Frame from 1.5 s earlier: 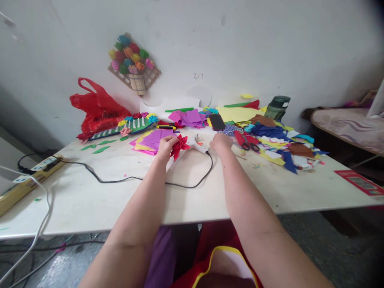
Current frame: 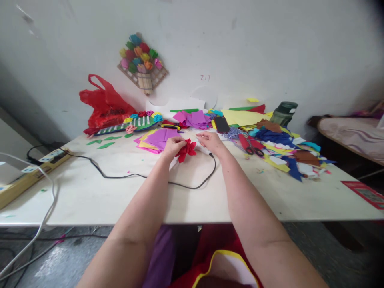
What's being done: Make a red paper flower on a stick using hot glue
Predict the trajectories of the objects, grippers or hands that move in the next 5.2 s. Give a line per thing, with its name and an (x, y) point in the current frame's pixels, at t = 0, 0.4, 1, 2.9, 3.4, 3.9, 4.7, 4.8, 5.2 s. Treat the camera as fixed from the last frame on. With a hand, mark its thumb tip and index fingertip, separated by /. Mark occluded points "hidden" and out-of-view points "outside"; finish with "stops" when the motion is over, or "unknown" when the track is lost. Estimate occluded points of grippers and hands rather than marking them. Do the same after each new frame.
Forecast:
thin wooden stick: (204, 138) (199, 139) (193, 141) (192, 140) (193, 140) stops
right hand: (197, 138)/(195, 137) (192, 141)/(190, 142) (192, 144)/(188, 143) (198, 144)/(187, 140) (193, 138)/(188, 139) (192, 141)/(191, 144) (192, 139)/(189, 141) stops

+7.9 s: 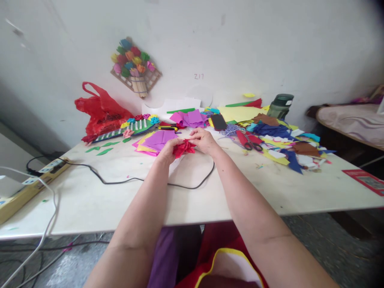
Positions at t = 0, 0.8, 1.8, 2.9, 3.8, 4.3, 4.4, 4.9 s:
thin wooden stick: (191, 139) (191, 139) (192, 139) (192, 140) (195, 143) (198, 146) stops
right hand: (188, 141)/(187, 142) (189, 142)/(186, 143) (191, 142)/(186, 141) (191, 141)/(187, 140) (191, 140)/(189, 139) (192, 142)/(195, 147) stops

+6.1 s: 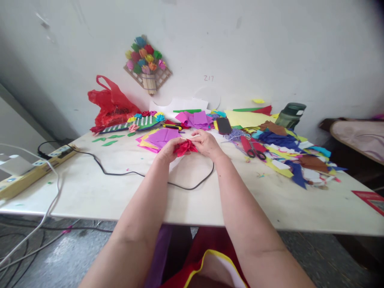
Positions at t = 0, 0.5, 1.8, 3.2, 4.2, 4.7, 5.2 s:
thin wooden stick: (193, 140) (194, 139) (192, 138) (194, 140) (193, 139) (194, 139) (209, 136)
right hand: (191, 141)/(187, 143) (193, 139)/(188, 141) (191, 141)/(187, 142) (192, 143)/(188, 144) (192, 142)/(188, 142) (192, 142)/(188, 141) (207, 136)/(204, 136)

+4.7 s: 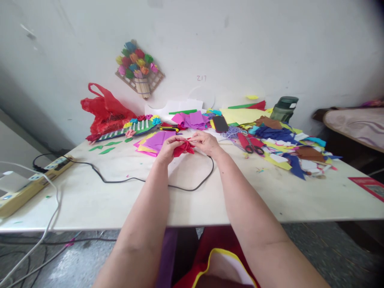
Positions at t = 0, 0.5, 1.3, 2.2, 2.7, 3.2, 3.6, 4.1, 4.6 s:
thin wooden stick: (191, 140) (206, 136) (230, 161) stops
white hot glue gun: hidden (195, 148) (193, 149) (207, 132) (203, 134) (198, 135) (195, 136) (195, 136) (199, 133)
left hand: (184, 143)/(183, 140) (182, 140)/(180, 138) (182, 139)/(180, 138) (179, 135)/(176, 138) stops
right hand: (190, 143)/(186, 142) (204, 136)/(201, 136) (197, 149)/(201, 143) (203, 139)/(203, 140) (194, 141)/(200, 146) (190, 144)/(198, 148) (191, 145)/(193, 144) (191, 145)/(193, 144) (190, 141)/(199, 146)

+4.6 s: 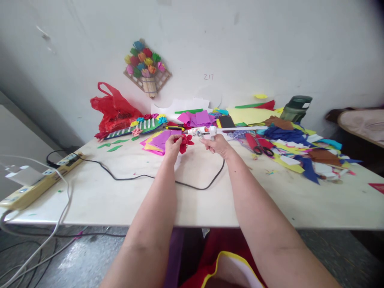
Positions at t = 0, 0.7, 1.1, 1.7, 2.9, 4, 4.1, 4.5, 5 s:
red paper flower: (185, 142) (182, 138) (192, 143) (194, 147) (194, 150) stops
white hot glue gun: (207, 132) (199, 143) (197, 150) hidden hidden hidden hidden hidden hidden
left hand: (185, 136)/(181, 137) (182, 131)/(177, 133) (192, 137)/(188, 136) (196, 142)/(192, 141) (194, 146)/(194, 144) (198, 144)/(193, 144) (198, 144)/(193, 144) (196, 145)/(193, 144) (194, 145)/(192, 144)
right hand: (198, 140)/(206, 146) (203, 149)/(202, 142) (201, 150)/(201, 145) (198, 138)/(196, 140) (197, 144)/(195, 144) stops

